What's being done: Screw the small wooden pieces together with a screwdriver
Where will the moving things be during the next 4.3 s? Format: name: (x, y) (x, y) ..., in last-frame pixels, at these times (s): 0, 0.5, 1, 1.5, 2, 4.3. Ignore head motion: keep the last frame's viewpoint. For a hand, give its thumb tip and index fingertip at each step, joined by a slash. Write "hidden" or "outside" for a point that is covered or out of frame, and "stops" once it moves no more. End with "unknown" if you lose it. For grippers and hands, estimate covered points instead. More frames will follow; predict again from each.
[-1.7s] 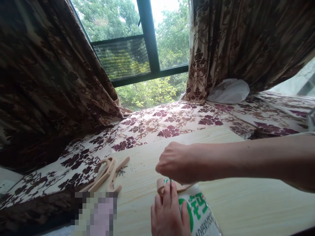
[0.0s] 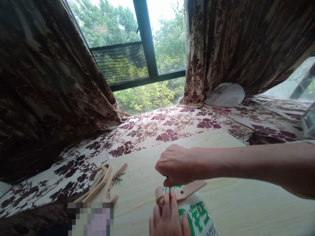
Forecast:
black-handled screwdriver: (168, 181) (170, 184) (170, 188) (169, 181) (171, 189) (170, 179)
right hand: (169, 183)/(169, 177) (173, 183)/(173, 181) (169, 180)/(169, 182) (173, 176)/(172, 182) (171, 179)/(171, 185) (174, 178)/(169, 179)

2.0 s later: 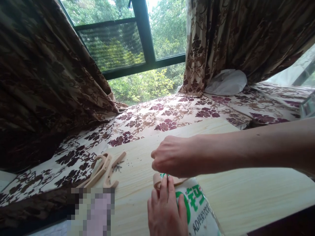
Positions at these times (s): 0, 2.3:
black-handled screwdriver: (167, 175) (167, 165)

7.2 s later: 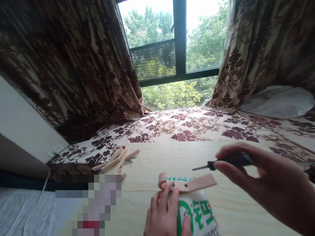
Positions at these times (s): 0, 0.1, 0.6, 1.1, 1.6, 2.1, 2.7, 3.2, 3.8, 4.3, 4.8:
black-handled screwdriver: (222, 163) (203, 163) (179, 170) (177, 171) (174, 168) (174, 165) (176, 168) (176, 167) (178, 171) stops
right hand: (217, 166)/(220, 162) (198, 159)/(203, 163) (172, 165)/(180, 170) (169, 168)/(177, 171) (167, 167)/(169, 160) (168, 159)/(170, 157) (170, 160)/(180, 163) (168, 159)/(179, 163) (169, 165)/(179, 167) (172, 164)/(177, 164) (176, 163)/(177, 162)

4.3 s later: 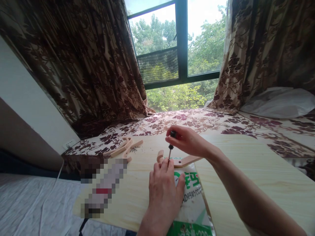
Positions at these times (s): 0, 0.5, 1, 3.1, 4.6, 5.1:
black-handled screwdriver: (171, 144) (172, 144) (166, 143) hidden (171, 159) (168, 159)
left hand: (179, 173)/(174, 160) (179, 173)/(173, 160) (178, 173)/(173, 161) (181, 171)/(174, 163) (187, 202)/(177, 179) (185, 202)/(176, 179)
right hand: (166, 139)/(170, 140) (169, 139)/(170, 140) (161, 142)/(161, 137) unknown

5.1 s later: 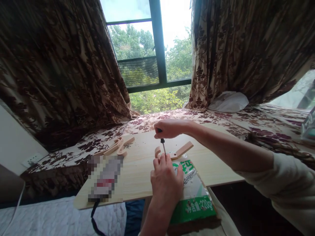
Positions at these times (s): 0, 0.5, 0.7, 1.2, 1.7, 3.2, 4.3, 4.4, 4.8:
right hand: (156, 139)/(156, 136) (159, 140)/(159, 137) (162, 142)/(162, 138) (162, 142)/(161, 138) (161, 140)/(160, 136) (160, 138)/(163, 136) (161, 139)/(160, 136) (161, 139)/(159, 136) (158, 139)/(156, 136)

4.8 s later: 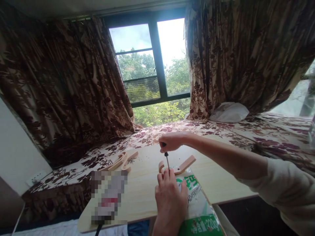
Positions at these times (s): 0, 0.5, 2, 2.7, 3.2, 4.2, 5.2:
left hand: (181, 181)/(173, 170) (180, 180)/(173, 170) (180, 180)/(173, 169) (180, 180)/(173, 170) (181, 179)/(173, 169) (179, 180)/(172, 169) (185, 203)/(176, 184)

